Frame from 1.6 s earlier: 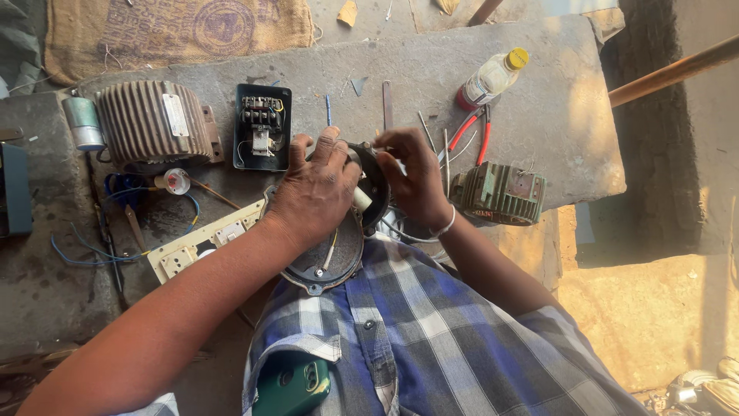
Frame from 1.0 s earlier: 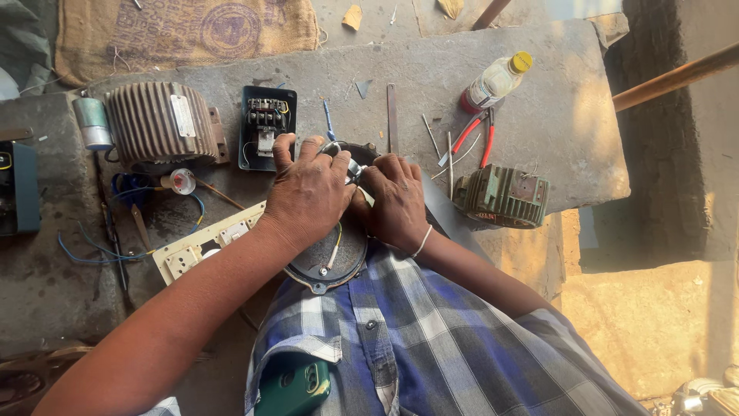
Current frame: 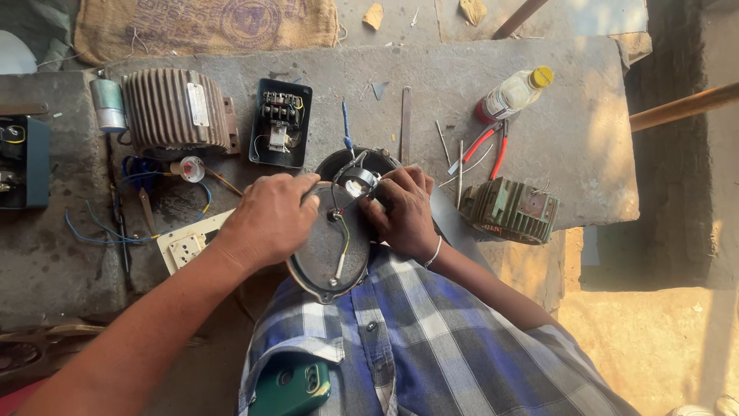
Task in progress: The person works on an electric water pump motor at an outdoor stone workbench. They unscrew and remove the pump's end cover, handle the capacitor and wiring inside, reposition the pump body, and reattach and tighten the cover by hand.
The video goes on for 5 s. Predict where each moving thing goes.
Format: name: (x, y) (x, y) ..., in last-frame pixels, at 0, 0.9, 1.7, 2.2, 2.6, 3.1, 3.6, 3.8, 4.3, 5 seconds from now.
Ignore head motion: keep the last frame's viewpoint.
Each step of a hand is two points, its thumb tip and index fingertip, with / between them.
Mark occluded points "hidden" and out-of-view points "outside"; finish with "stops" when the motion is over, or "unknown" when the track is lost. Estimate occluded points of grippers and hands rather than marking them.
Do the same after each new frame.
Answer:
black electrical tape roll: (361, 180) (386, 203) (390, 155) (384, 157) (379, 158) (372, 160) (367, 190) stops
left hand: (315, 197)/(311, 176) (363, 202)/(359, 175) (372, 193)/(374, 181) (369, 188)/(372, 173) (354, 190)/(382, 170) (344, 197)/(374, 166) (349, 192)/(370, 154) (346, 196)/(371, 158) (344, 190)/(359, 159) (348, 205)/(353, 177)
right hand: (364, 205)/(373, 192) (398, 202)/(396, 180) (372, 164)/(381, 129) (374, 161)/(390, 136) (365, 168)/(381, 133) (361, 174)/(361, 144) (348, 180)/(337, 148) (356, 184)/(351, 167) (361, 202)/(382, 182) (379, 193)/(375, 164)

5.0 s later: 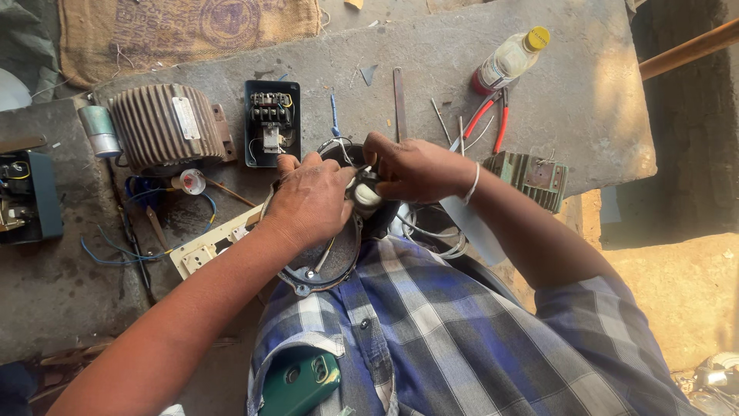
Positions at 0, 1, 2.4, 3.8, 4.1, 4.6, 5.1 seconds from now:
round rusty pump cover with handle: (320, 245) (314, 238) (314, 231) (308, 225) (307, 225) (307, 233) (304, 235)
black electrical tape roll: (368, 192) hidden (376, 194) (371, 162) (369, 155) (368, 167) (352, 169)
white cylindrical capacitor: (368, 199) (368, 199) (368, 199) (368, 199) (368, 199) (368, 199) (351, 188)
left hand: (349, 206)/(351, 174) (356, 193)/(366, 170) (305, 190)/(314, 174) (352, 189)/(349, 189) (351, 181)/(357, 165) (349, 178)/(350, 146) (345, 181)/(340, 163)
right hand: (380, 189)/(373, 159) (361, 163)/(356, 131) (385, 186)/(380, 156) (364, 159)/(363, 138) (360, 164)/(361, 134) (362, 168)/(365, 150) (353, 215)/(345, 191)

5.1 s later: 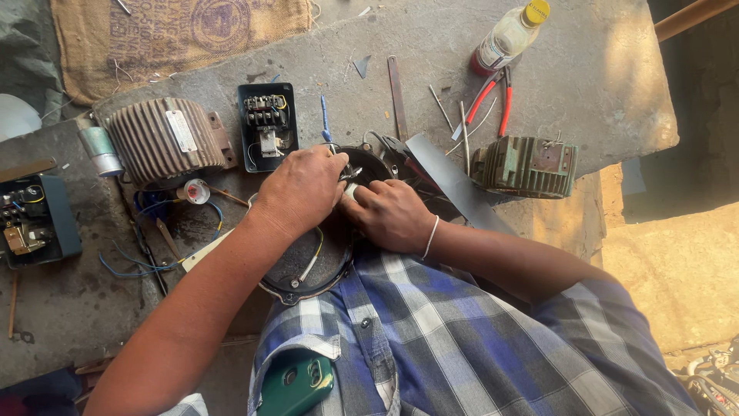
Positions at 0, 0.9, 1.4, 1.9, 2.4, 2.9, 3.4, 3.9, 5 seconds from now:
round rusty pump cover with handle: (304, 251) (305, 251) (302, 247) (301, 245) (300, 251) (315, 235) (317, 234) (370, 243) (367, 244)
black electrical tape roll: (350, 173) (366, 178) (376, 181) (381, 168) hidden hidden hidden hidden hidden
white cylindrical capacitor: (351, 194) (359, 203) (379, 196) stops
small metal bolt: hidden hidden hidden hidden hidden (466, 119) (402, 150) (402, 142) (408, 132)
left hand: (344, 187)/(337, 167) (323, 202)/(333, 166) (347, 191)/(353, 173) (349, 201)/(348, 200) (369, 212)/(353, 204) (256, 227)/(255, 201) (258, 176)/(285, 184) (280, 209)/(309, 213) (339, 194)/(342, 178)
right hand: (356, 223)/(345, 197) (365, 197)/(355, 192) (377, 204)/(376, 186) (378, 206)/(378, 186) (496, 120)/(503, 127) (451, 129)/(453, 126) (383, 151)/(397, 144) (394, 147)/(401, 138) (400, 140)/(404, 122)

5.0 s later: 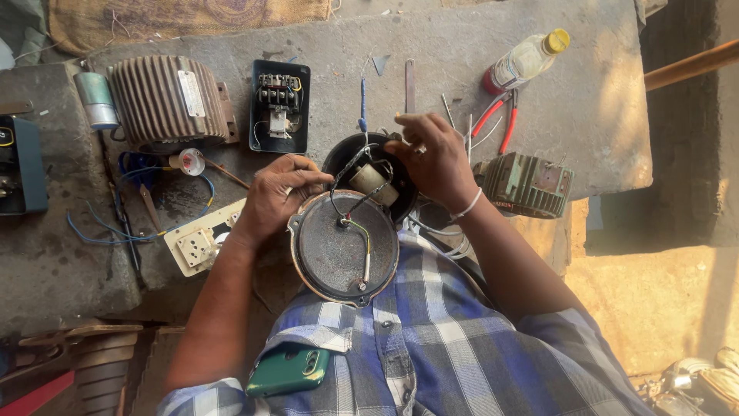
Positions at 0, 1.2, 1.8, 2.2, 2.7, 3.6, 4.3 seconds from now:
round rusty pump cover with handle: (345, 247) (344, 243) (345, 243) (351, 242) (350, 247) (337, 243) (329, 247)
wire with blue insulated tip: (363, 105) (363, 105) (363, 105) (363, 105) (384, 135) hidden (378, 167)
left hand: (323, 192)/(329, 175) (318, 191)/(323, 177) (307, 157)/(314, 146) (335, 106)/(349, 103) (382, 150)/(388, 126) (369, 171)/(375, 173) (275, 238)/(287, 206)
right hand: (393, 146)/(400, 129) (397, 232)/(397, 222) (402, 237)/(395, 222) (404, 245)/(402, 223) (401, 242)/(405, 228) (389, 236)/(385, 227) (453, 193)/(440, 194)

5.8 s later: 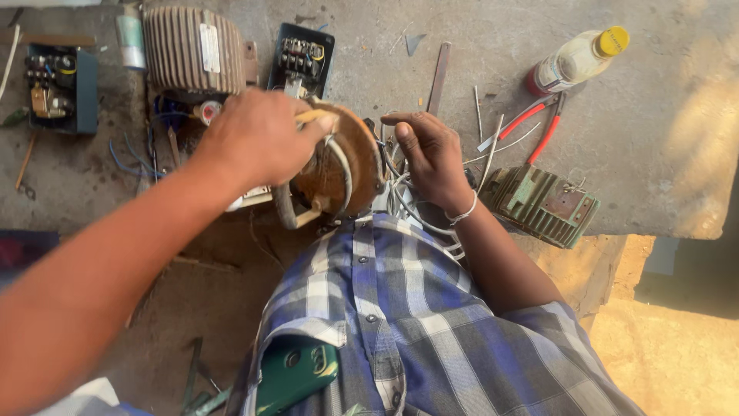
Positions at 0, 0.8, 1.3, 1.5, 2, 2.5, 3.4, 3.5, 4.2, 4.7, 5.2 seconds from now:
round rusty pump cover with handle: (329, 162) (379, 160) (362, 156) (354, 161) (354, 160) (382, 159) (399, 161) (394, 162) (369, 152) (391, 152) (394, 152)
left hand: (332, 122)/(312, 125) (381, 186)/(330, 132) (357, 156)/(363, 92) (342, 159)/(338, 107) (338, 159)/(321, 138) (369, 161)/(353, 137) (406, 167)/(391, 138) (396, 173)/(380, 143) (360, 163)/(351, 133) (399, 156)/(392, 126) (403, 157)/(398, 129)
right hand: (395, 126)/(386, 117) (448, 135)/(437, 114) (403, 197)/(418, 147) (416, 196)/(415, 158) (436, 162)/(433, 144) (427, 147)/(429, 146) (466, 162)/(458, 149) (458, 165)/(450, 150) (398, 141)/(401, 130) (448, 104)/(432, 75) (474, 102)/(452, 85)

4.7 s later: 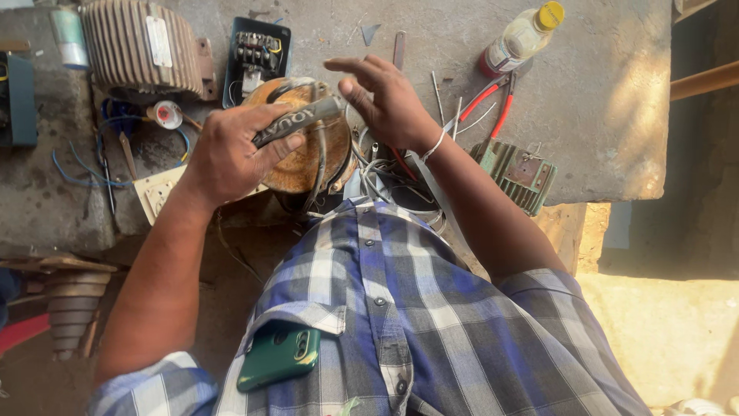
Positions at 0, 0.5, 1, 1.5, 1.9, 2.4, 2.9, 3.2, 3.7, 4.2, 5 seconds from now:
round rusty pump cover with handle: (300, 139) (302, 138) (310, 147) (321, 141) (321, 141) (321, 141) (321, 141) (321, 141) (321, 141) (321, 141) (330, 136)
grey power cable: (387, 187) (387, 187) (387, 187) (387, 187) (387, 187) (387, 187) (379, 200) (402, 216) (412, 204) (338, 218) (338, 218)
left hand: (299, 139)/(292, 111) (302, 139)/(296, 113) (332, 143)/(325, 113) (336, 150)/(322, 117) (337, 216)/(324, 187) (285, 177)/(256, 143) (317, 212)/(320, 199) (361, 237)/(368, 233) (414, 180)/(419, 173) (271, 194)/(249, 147) (340, 149)/(318, 130)
right hand: (344, 88)/(332, 64) (372, 87)/(355, 74) (420, 138)/(412, 140) (420, 129)/(412, 124) (390, 187)/(388, 173) (359, 201)/(358, 194) (406, 194)/(398, 191) (410, 199)/(403, 190) (363, 200)/(357, 190) (363, 206)/(346, 191) (363, 199)/(363, 187)

